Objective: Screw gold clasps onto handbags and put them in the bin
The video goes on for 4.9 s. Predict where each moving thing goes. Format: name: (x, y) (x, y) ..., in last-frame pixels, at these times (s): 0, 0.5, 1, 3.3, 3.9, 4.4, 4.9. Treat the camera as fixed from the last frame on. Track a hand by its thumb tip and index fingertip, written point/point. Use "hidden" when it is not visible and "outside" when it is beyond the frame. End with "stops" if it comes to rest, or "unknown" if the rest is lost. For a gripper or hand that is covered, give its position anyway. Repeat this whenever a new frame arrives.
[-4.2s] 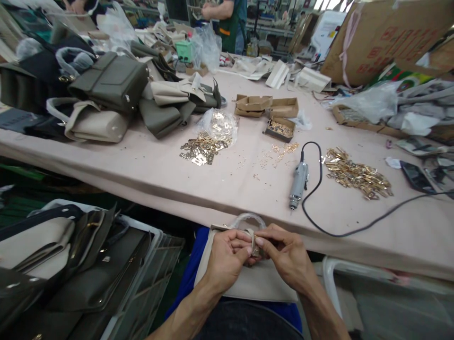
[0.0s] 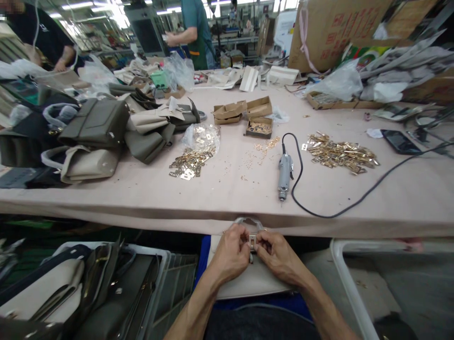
beige handbag: (252, 276) (254, 275) (254, 274) hidden hidden (242, 262) (243, 270)
gold clasp frame: (253, 242) (254, 238) (253, 235) hidden hidden (239, 233) (236, 230)
gold clasp backing plate: hidden hidden hidden (187, 174) (191, 182) (195, 189) (222, 199)
left hand: (246, 243)/(251, 244) (247, 245)/(252, 230) (253, 241)/(250, 229) unknown
right hand: (256, 245)/(259, 252) (257, 243)/(259, 249) (256, 241)/(259, 248) (191, 177)/(193, 178) (194, 182)/(195, 188) (200, 190)/(198, 191) (221, 199)/(225, 200)

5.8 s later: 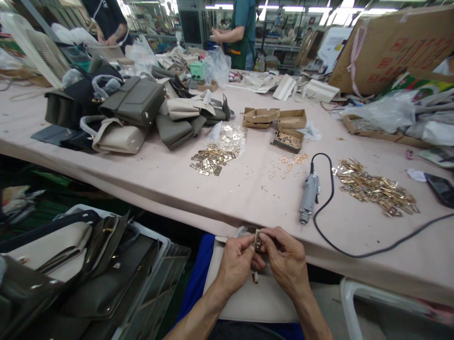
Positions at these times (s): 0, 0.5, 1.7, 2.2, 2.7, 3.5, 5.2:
beige handbag: (257, 290) (253, 291) hidden hidden (264, 268) (268, 267) (272, 260)
grey electric screwdriver: (309, 196) (309, 196) (309, 196) (309, 196) (309, 196) (311, 191) (319, 179)

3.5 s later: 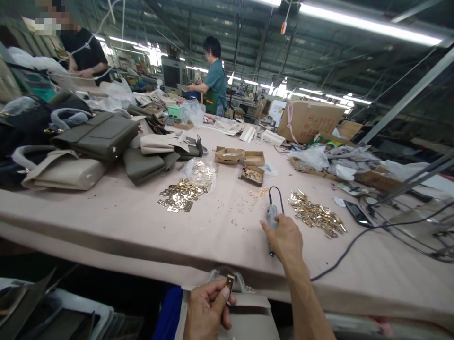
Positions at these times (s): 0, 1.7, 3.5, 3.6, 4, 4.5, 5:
beige handbag: (240, 316) (244, 307) (243, 312) (239, 324) outside outside outside
grey electric screwdriver: (272, 223) (278, 211) (281, 216) (286, 220) (282, 255) (282, 261) (284, 264)
right hand: (266, 221)/(277, 221) (274, 196)/(278, 204) (277, 202)/(281, 207) (281, 208)/(286, 212) (275, 243)/(280, 247) (272, 249)/(277, 253) (271, 253)/(275, 257)

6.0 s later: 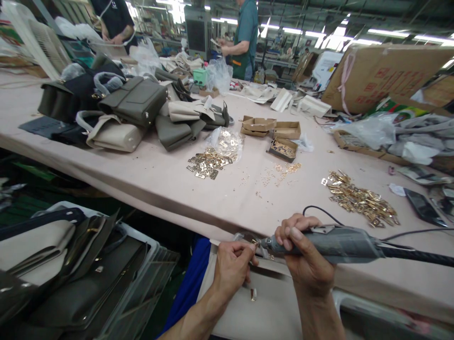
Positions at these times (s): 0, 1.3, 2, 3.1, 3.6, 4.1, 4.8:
beige handbag: (259, 302) (256, 309) (259, 315) hidden hidden (288, 292) (272, 266)
gold clasp frame: (254, 246) (250, 252) (252, 251) hidden hidden (275, 248) (256, 241)
gold clasp backing plate: (255, 246) (250, 252) (253, 251) hidden hidden (275, 247) (256, 240)
grey electric screwdriver: (323, 246) (279, 241) (290, 238) hidden hidden (386, 254) (316, 187)
left hand: (255, 245)/(257, 259) (253, 259)/(255, 269) (256, 252)/(258, 267) unknown
right hand: (293, 231)/(302, 233) (242, 252)/(251, 254) (249, 245)/(258, 247) unknown

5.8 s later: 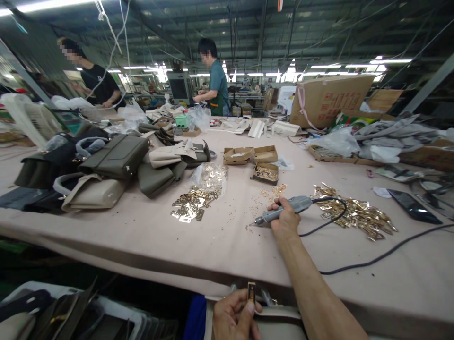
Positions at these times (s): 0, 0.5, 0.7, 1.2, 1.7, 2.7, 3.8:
beige handbag: (270, 325) (270, 328) (270, 329) (271, 330) outside outside outside
gold clasp backing plate: (251, 292) (251, 292) (251, 293) (251, 290) (254, 290) (254, 295) (256, 299)
grey electric screwdriver: (284, 211) (286, 211) (286, 211) (291, 212) (329, 278) (310, 303) (291, 304)
left hand: (257, 300)/(258, 301) (256, 301)/(259, 306) (255, 301)/(259, 305) (255, 298)/(259, 296) (257, 294)/(259, 291) (254, 304)/(262, 296) (256, 307)/(266, 303)
right hand: (280, 195)/(283, 202) (283, 195)/(285, 203) (283, 195)/(285, 203) (287, 195)/(289, 203) (309, 253)/(318, 255) (278, 273)/(289, 277) (252, 291)/(260, 290)

